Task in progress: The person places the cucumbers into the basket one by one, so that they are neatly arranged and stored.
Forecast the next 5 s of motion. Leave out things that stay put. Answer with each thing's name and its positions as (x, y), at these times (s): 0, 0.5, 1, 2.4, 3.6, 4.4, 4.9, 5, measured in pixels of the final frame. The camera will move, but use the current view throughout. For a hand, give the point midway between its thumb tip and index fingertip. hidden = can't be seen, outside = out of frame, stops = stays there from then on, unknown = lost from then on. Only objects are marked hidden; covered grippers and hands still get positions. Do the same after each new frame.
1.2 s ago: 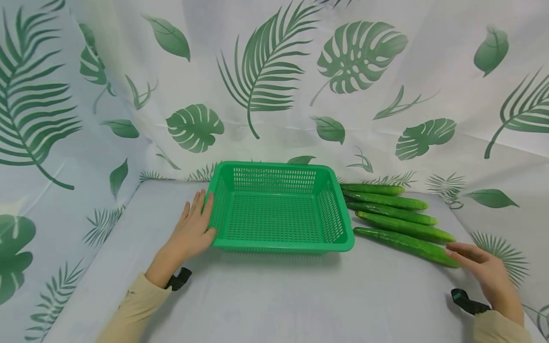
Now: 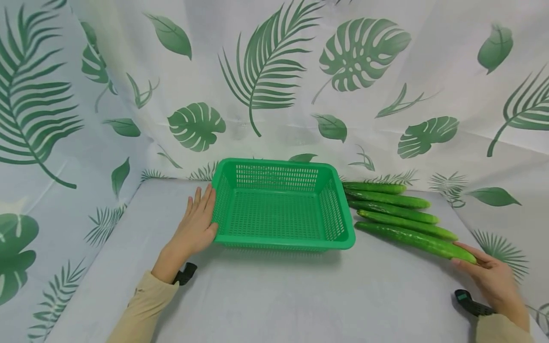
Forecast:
green cucumber: (416, 240) (428, 209) (400, 163) (272, 173) (273, 195) stops
right hand: (460, 248) (476, 220) (450, 172) (307, 170) (312, 181) (385, 157) (453, 197) (456, 204)

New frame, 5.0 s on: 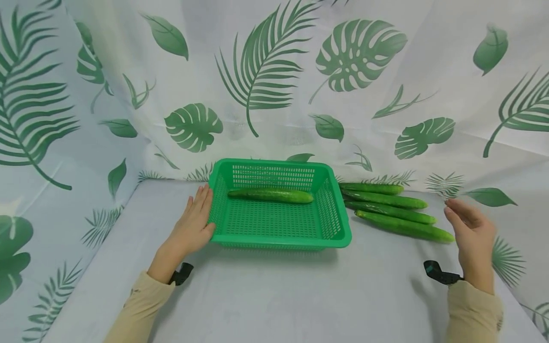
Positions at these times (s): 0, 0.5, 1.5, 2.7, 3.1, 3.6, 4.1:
green cucumber: (405, 226) (405, 227) (405, 228) (394, 160) (342, 144) (278, 170) (271, 196)
right hand: (452, 204) (431, 231) (435, 233) (430, 164) (380, 146) (314, 166) (303, 188)

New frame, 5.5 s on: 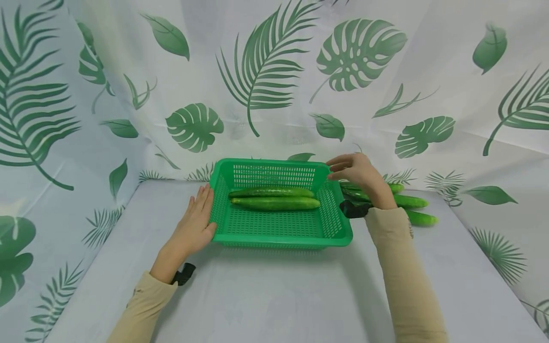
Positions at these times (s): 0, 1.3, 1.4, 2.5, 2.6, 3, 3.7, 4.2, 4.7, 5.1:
dark green cucumber: (412, 218) (391, 212) (392, 213) (392, 220) (393, 220) (400, 209) (381, 151) (297, 177) (277, 210) (275, 210)
right hand: (337, 170) (430, 214) (429, 218) (418, 225) (420, 225) (431, 214) (418, 158) (336, 178) (310, 207) (317, 208)

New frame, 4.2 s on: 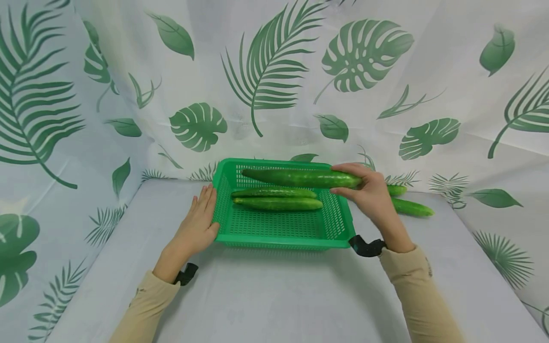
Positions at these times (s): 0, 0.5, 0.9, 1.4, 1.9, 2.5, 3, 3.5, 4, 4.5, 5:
dark green cucumber: (301, 178) (280, 210) (278, 211) stops
green cucumber: (405, 207) (405, 207) (405, 207) (405, 207) (405, 207) (405, 207) (390, 202) (391, 204) (402, 198) (419, 167) (371, 148)
right hand: (340, 179) (313, 208) (320, 209) (321, 207) (338, 195) (421, 169) (427, 206) (424, 210) (444, 203) (467, 174) (425, 158)

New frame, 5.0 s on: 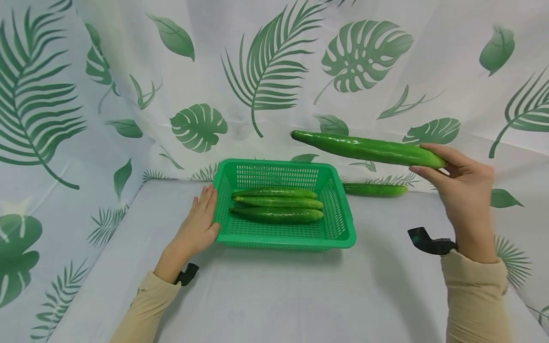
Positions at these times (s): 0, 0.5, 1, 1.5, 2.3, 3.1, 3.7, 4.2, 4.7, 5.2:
green cucumber: (369, 149) (303, 178) (286, 216) (283, 222) (280, 227) stops
green cucumber: (375, 190) (375, 190) (375, 190) (375, 190) (375, 190) (375, 190) (375, 190) (371, 190) (372, 206) (377, 219)
right hand: (425, 158) (355, 183) (327, 214) (322, 220) (323, 220) (356, 187) (405, 168) (403, 192) (397, 211) (401, 227)

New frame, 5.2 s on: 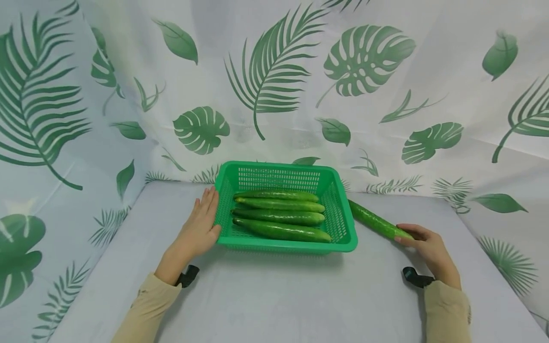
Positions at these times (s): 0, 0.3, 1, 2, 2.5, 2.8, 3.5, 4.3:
green cucumber: (378, 223) (379, 223) (383, 218) (366, 177) (296, 203) (280, 228) (276, 236) (276, 237)
right hand: (403, 231) (401, 231) (413, 224) (417, 189) (347, 204) (324, 222) (321, 234) unknown

